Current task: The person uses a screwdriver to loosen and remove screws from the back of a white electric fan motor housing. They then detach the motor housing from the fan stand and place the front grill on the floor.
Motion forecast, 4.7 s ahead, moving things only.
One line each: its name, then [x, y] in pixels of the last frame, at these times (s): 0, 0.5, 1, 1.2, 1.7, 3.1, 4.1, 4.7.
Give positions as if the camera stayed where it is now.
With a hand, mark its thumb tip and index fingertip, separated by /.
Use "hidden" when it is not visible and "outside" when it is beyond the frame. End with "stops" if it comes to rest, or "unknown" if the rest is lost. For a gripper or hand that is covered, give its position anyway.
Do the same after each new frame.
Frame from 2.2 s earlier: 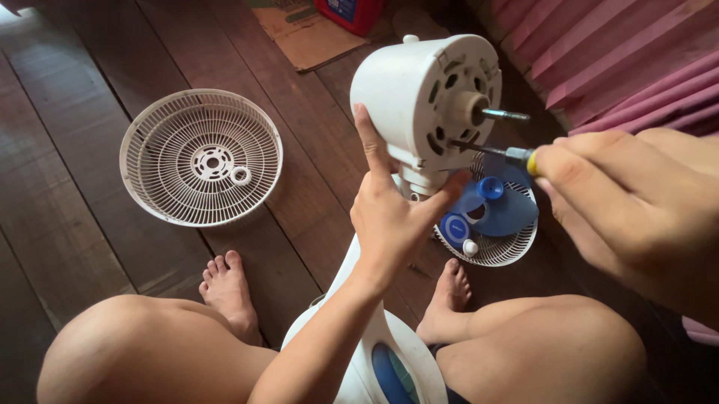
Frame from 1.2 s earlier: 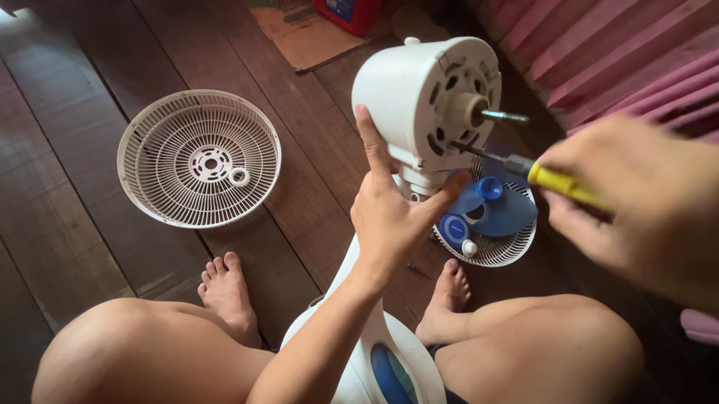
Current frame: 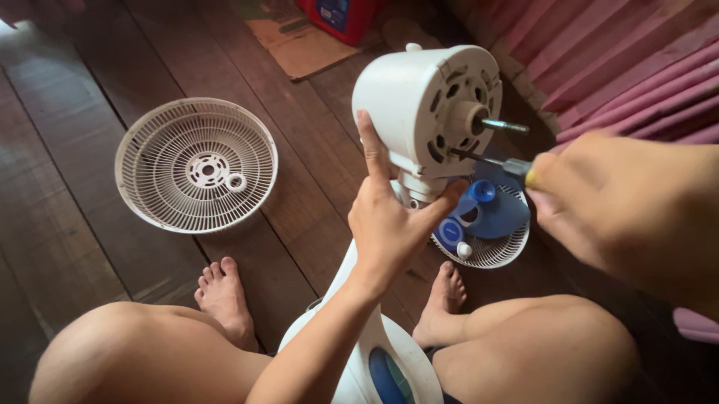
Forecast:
white electric fan: [422, 130] [422, 131] [415, 117] [392, 107] [281, 119] [274, 122] [386, 118] [479, 100]
yellow-handled screwdriver: [526, 172] [538, 173] [544, 213] [542, 234] [397, 294] [397, 313] [526, 137] outside
small metal screw: hidden hidden hidden hidden [364, 315] hidden hidden [677, 39]
left hand: [458, 190]/[348, 116] [459, 192]/[349, 115] [445, 180]/[338, 101] [428, 165]/[310, 97] [329, 160]/[233, 101] [333, 172]/[270, 130] [407, 187]/[300, 101] [503, 192]/[368, 64]
right hand: [535, 198]/[541, 167] [540, 183]/[552, 176] [553, 237]/[534, 204] [544, 256]/[537, 238] [404, 300]/[395, 294] [370, 334]/[372, 330] [511, 121]/[513, 118] [627, 93]/[658, 55]

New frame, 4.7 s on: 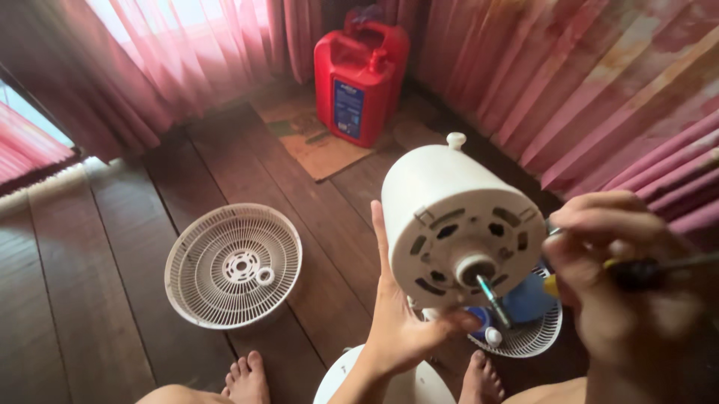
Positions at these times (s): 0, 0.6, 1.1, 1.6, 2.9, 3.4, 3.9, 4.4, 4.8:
yellow-handled screwdriver: [631, 273] [614, 257] [597, 262] [565, 266] [550, 234] [553, 213] [553, 216] [540, 232] [537, 237]
left hand: [479, 318]/[371, 205] [501, 317]/[379, 200] [499, 313]/[375, 202] [498, 305]/[376, 202] [484, 283]/[372, 205] stops
right hand: [558, 240]/[569, 218] [528, 248]/[524, 223] [552, 252]/[530, 212] [522, 250]/[522, 214] [498, 219]/[493, 201] [492, 205]/[496, 190] [495, 203]/[496, 188] [496, 209]/[493, 194] [491, 214]/[492, 198]

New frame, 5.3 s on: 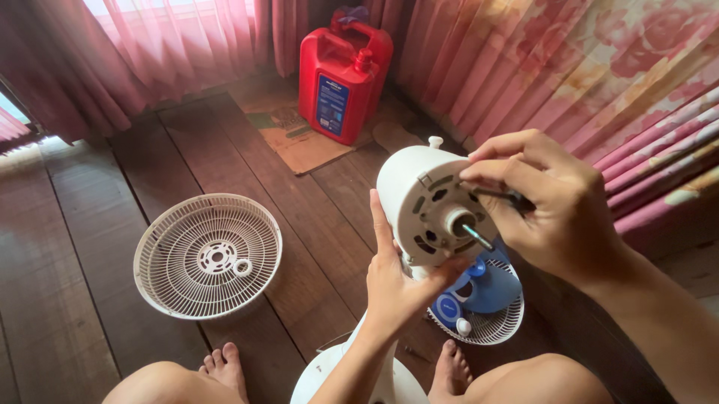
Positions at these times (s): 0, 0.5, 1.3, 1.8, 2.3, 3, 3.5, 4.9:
white electric fan: [431, 214] [420, 215] [410, 216] [412, 215] [409, 214] [414, 215] stops
yellow-handled screwdriver: [518, 200] [484, 190] [464, 191] [500, 182] [503, 231] [482, 224] [482, 221] [484, 202]
small metal screw: hidden [441, 176] [419, 185] [420, 188] stops
left hand: [461, 263]/[364, 194] [442, 253]/[362, 198] [430, 250]/[355, 205] [430, 251]/[355, 205] [426, 247]/[351, 204] [433, 248]/[355, 201] stops
right hand: [478, 186]/[470, 172] [450, 184]/[447, 170] [432, 189]/[430, 179] [472, 192]/[483, 170] [501, 241]/[493, 205] [489, 232]/[491, 210] [491, 232]/[491, 212] [499, 219]/[494, 196]

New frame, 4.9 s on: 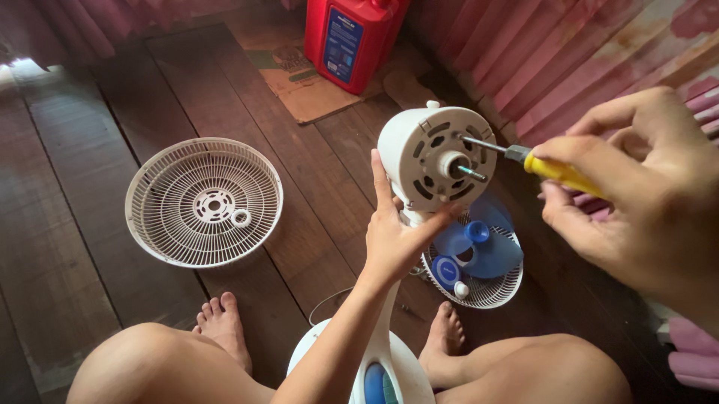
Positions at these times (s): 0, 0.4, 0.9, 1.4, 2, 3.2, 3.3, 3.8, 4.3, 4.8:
yellow-handled screwdriver: [528, 159] [516, 138] [507, 138] [513, 135] [505, 141] [531, 146] [531, 143] [532, 150] [536, 154] [520, 147]
right hand: [542, 181]/[543, 152] [537, 154]/[538, 126] [513, 168]/[536, 128] [528, 144]/[545, 118] [530, 161]/[534, 129] [553, 160]/[549, 133] [547, 161]/[551, 139] [540, 156]/[546, 155] [545, 173]/[549, 144] [536, 152]/[528, 128]

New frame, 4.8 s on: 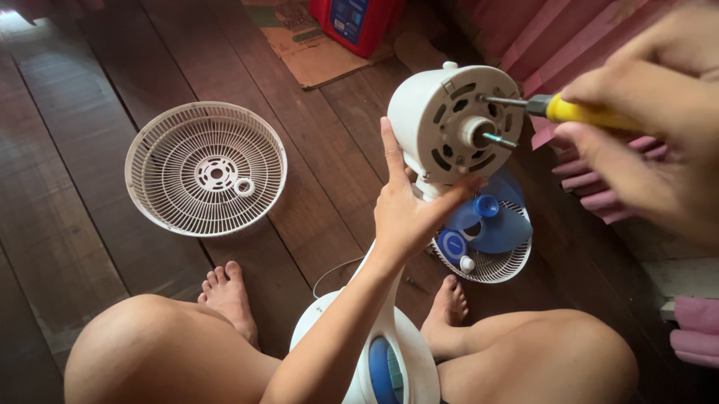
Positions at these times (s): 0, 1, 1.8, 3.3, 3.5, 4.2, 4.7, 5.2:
yellow-handled screwdriver: [553, 108] [558, 98] [545, 104] [562, 109] [569, 105] [564, 111] [571, 105] [572, 106]
right hand: [571, 113]/[564, 86] [580, 119]/[584, 91] [557, 124]/[577, 112] [565, 135]/[572, 120] [585, 122]/[593, 84] [556, 125]/[574, 106] [577, 123]/[592, 90] [560, 124]/[580, 92]

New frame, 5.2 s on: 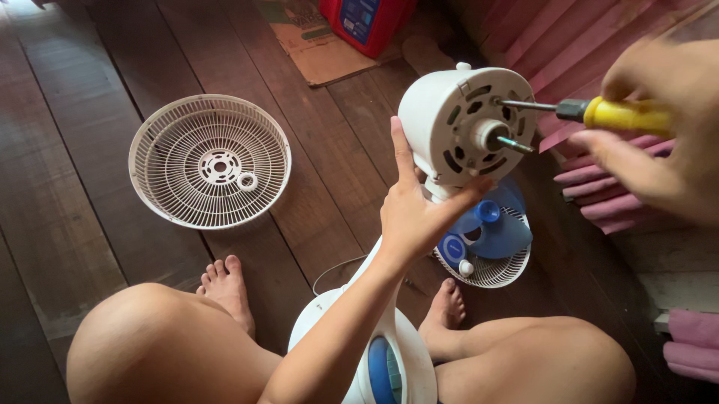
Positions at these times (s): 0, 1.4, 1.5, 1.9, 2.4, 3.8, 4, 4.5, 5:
yellow-handled screwdriver: [588, 112] [577, 110] [569, 117] [581, 111] [579, 119] [561, 120] [578, 118] [573, 112] [576, 118]
right hand: [575, 130]/[596, 99] [598, 140]/[589, 119] [579, 135]/[572, 115] [634, 127]/[611, 100] [603, 138]/[610, 93] [567, 153]/[590, 142] [556, 115]/[568, 119] [573, 129]/[585, 123] [558, 141]/[573, 126]

